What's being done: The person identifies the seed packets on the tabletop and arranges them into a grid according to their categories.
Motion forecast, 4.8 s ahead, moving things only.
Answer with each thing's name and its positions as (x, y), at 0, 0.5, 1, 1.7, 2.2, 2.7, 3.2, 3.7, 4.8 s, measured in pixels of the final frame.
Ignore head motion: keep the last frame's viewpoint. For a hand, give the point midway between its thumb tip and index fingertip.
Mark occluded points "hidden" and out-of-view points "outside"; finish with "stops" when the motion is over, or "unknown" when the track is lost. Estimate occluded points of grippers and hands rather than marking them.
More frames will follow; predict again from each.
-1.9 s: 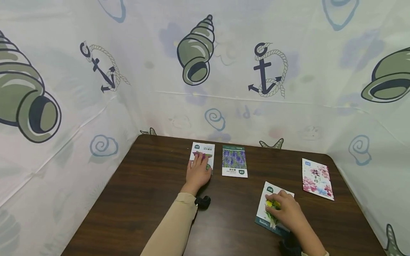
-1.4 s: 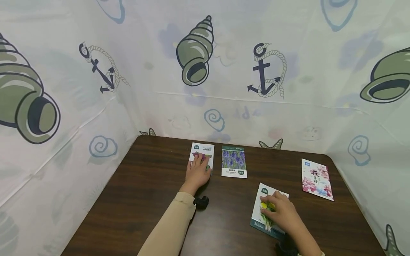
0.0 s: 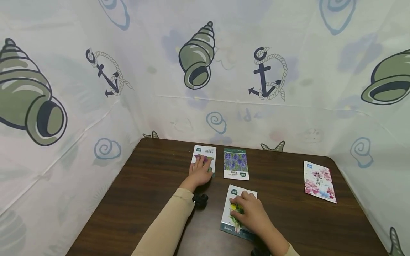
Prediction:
yellow dandelion seed packet: (238, 212) (232, 211) (221, 212) (210, 210) (208, 210) (204, 210) stops
right hand: (224, 207) (218, 206) (207, 209) (204, 214) (205, 214) (204, 214) (203, 217) (203, 216) (209, 205)

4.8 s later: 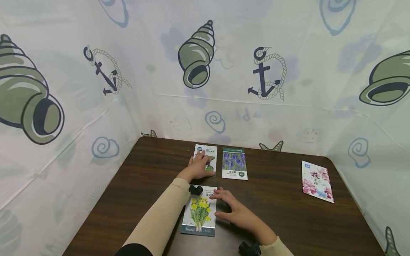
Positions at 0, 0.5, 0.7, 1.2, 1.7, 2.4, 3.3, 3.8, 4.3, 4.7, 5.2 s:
right hand: (207, 205) (224, 194) (236, 187) (261, 177) (281, 173) (309, 174) (317, 175) (313, 176) (307, 177) (303, 178) (302, 177)

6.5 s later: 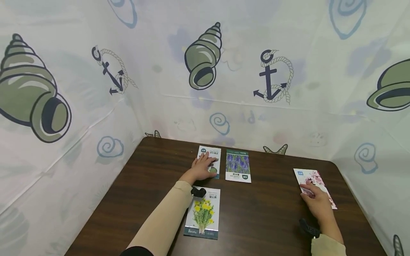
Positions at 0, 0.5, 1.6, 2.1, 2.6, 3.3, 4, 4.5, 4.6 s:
pink blossom seed packet: (314, 188) (314, 190) (310, 199) (309, 205) (308, 208) (303, 211) (290, 211) (283, 210) (282, 211)
right hand: (295, 189) (296, 190) (292, 197) (292, 199) (292, 201) (288, 201) (279, 201) (270, 204) (269, 205)

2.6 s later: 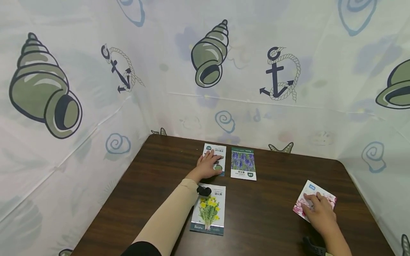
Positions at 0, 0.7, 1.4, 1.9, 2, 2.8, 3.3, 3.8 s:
pink blossom seed packet: (314, 206) (308, 209) (296, 209) (288, 208) (287, 209) (272, 210) (265, 212) (256, 213)
right hand: (297, 200) (294, 199) (285, 199) (276, 201) (275, 202) (260, 204) (254, 207) (245, 211)

